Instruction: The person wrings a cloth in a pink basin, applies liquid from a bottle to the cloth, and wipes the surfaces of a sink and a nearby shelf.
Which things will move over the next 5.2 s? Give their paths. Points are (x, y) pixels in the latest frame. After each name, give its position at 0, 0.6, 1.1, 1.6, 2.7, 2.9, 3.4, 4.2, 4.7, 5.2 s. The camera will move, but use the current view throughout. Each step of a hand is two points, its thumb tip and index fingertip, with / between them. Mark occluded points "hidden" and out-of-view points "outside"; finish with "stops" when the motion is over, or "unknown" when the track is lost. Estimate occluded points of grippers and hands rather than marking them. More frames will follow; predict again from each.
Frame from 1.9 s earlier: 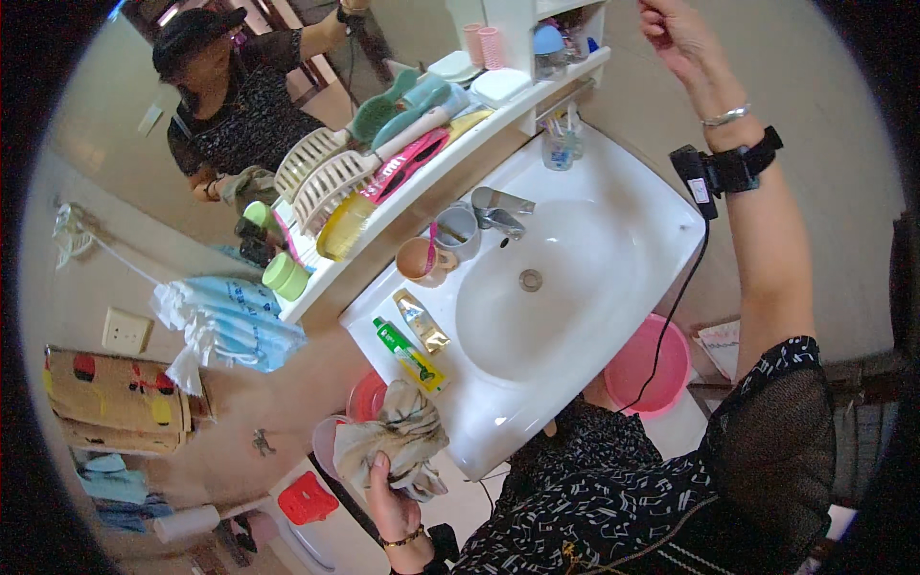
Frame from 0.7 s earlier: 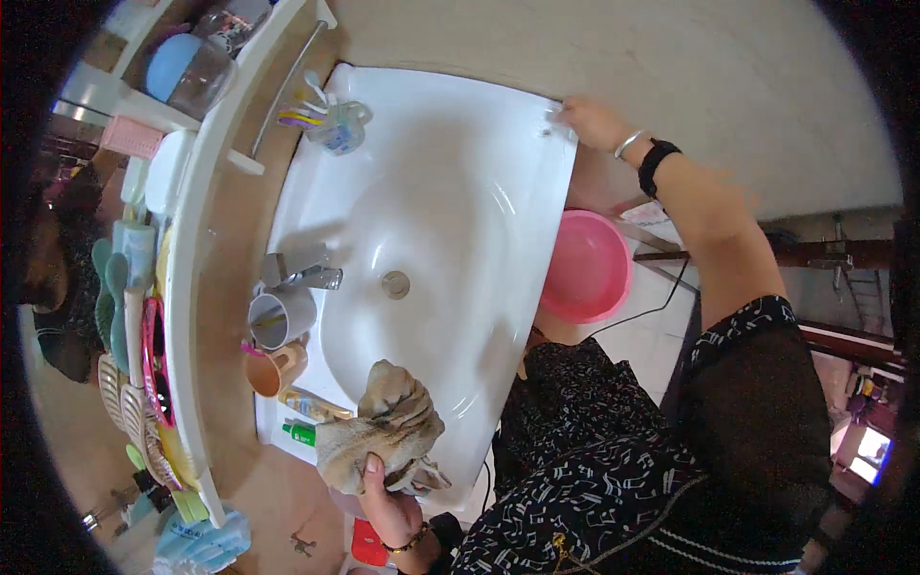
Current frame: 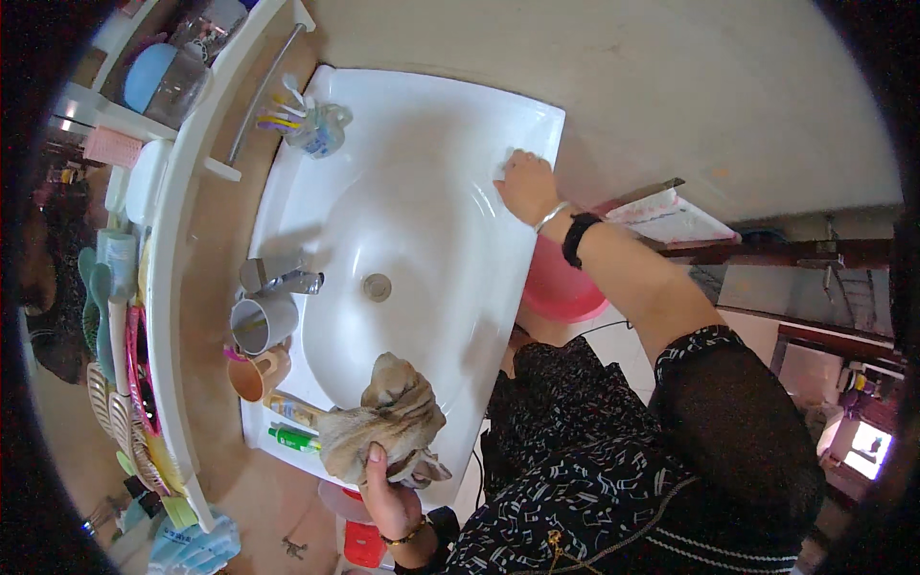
beige cleaning cloth: (385, 423) (383, 428) (380, 426) (384, 433) (498, 353) (507, 301) (535, 263) stops
left hand: (367, 452)/(365, 428) (370, 455)/(368, 432) (366, 455)/(366, 432) (375, 484)/(372, 459) (561, 356)/(555, 360) (560, 298)/(544, 309) (577, 356)/(575, 343) (569, 427)/(568, 422) (593, 488)/(596, 484) (642, 479)/(641, 473)
right hand: (498, 182)/(515, 173) (500, 175)/(487, 167) (524, 216)/(529, 215) (511, 288)/(506, 272) (671, 358)/(668, 366) (659, 357)/(657, 367) (629, 342)/(623, 346) (570, 415)/(564, 417) (601, 474)/(603, 468) (648, 467)/(651, 459)

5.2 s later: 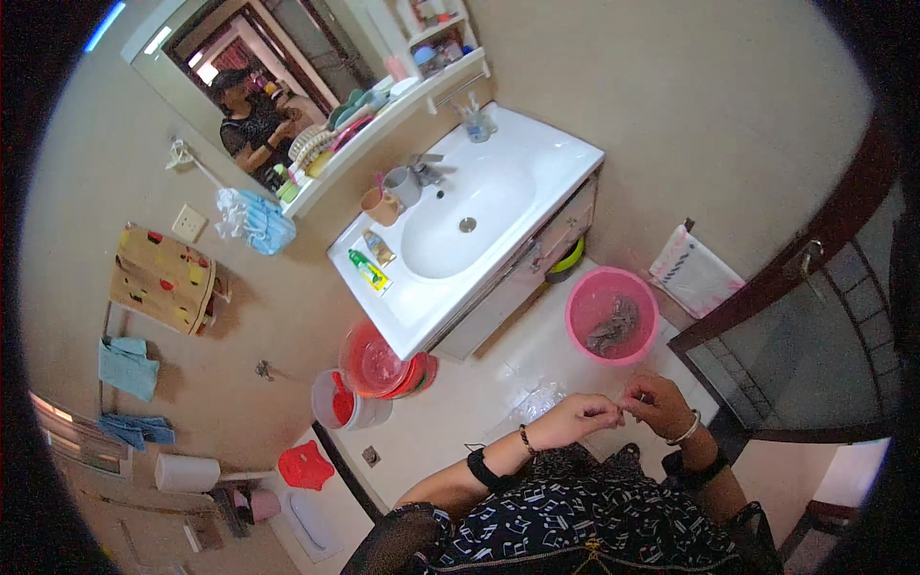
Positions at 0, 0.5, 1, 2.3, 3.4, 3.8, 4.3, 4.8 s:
left hand: (613, 420)/(616, 421) (718, 433)/(721, 422) (771, 440)/(766, 443) unknown
right hand: (625, 402)/(631, 400) (730, 427)/(731, 426) (792, 446)/(798, 436) unknown

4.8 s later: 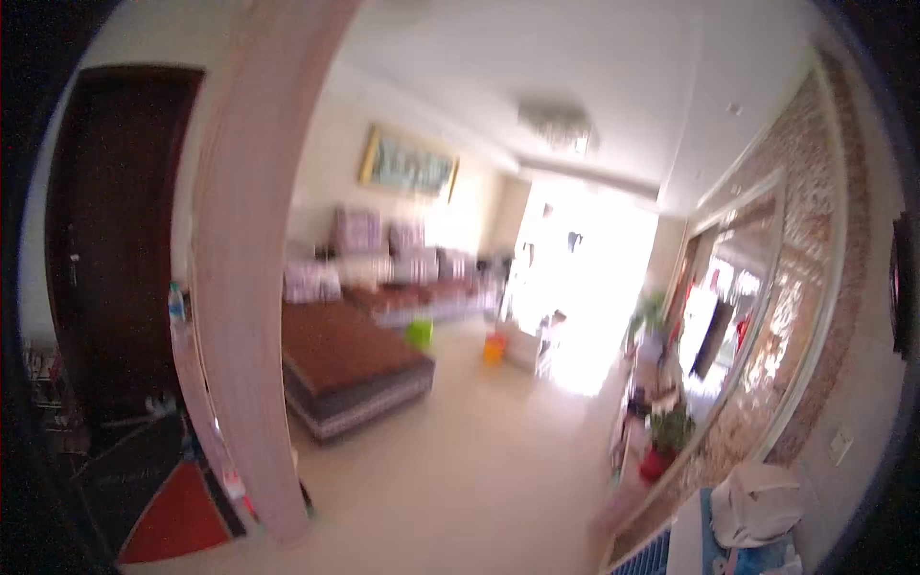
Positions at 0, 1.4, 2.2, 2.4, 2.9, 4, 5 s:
tiny scrap of debris: hidden (507, 363) (532, 323) (529, 313) (516, 298) hidden hidden
right hand: outside (510, 362)/(512, 365) (534, 322)/(534, 324) (531, 311)/(531, 312) (517, 296)/(518, 298) (516, 304)/(515, 306) (491, 268)/(490, 273)

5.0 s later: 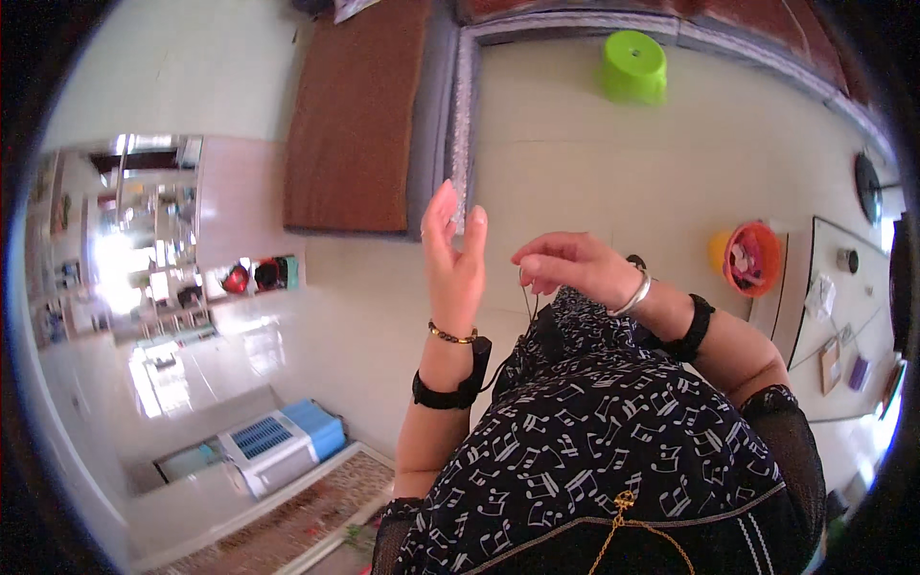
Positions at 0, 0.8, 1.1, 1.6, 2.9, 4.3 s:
left hand: (478, 214)/(449, 188) (328, 390)/(323, 378) (303, 386)/(299, 384) (258, 410)/(259, 415) (240, 403)/(242, 405) (252, 439)/(255, 442)
right hand: (532, 264)/(523, 267) (323, 420)/(339, 421) (302, 409)/(317, 405) (258, 420)/(267, 414) (252, 340)/(253, 339) (256, 368)/(257, 367)

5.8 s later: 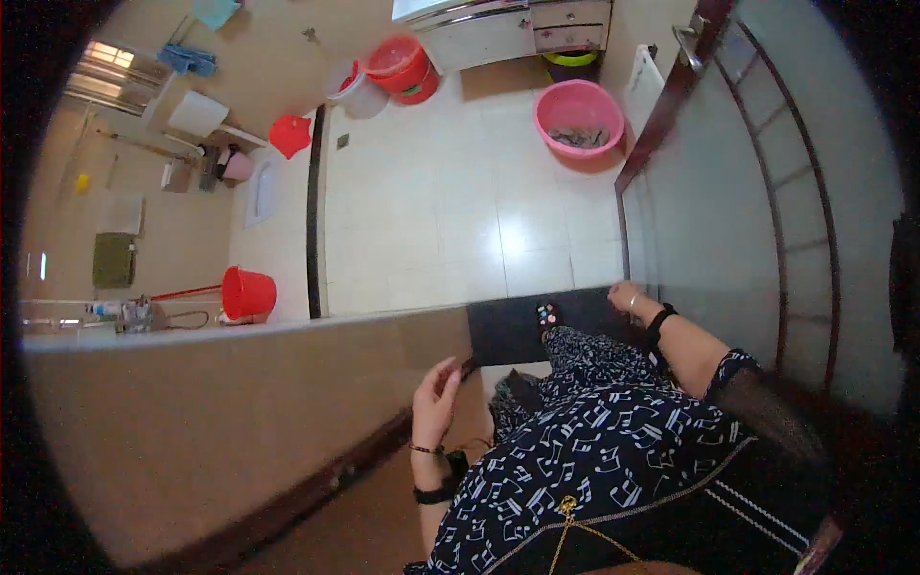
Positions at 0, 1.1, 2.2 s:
beige cleaning cloth: (579, 138) (579, 138) (553, 125)
left hand: (456, 379)/(452, 365) (515, 131)/(517, 135) (540, 136)/(543, 147)
right hand: (611, 298)/(612, 299) (579, 134)/(579, 135) (548, 146)/(551, 149)

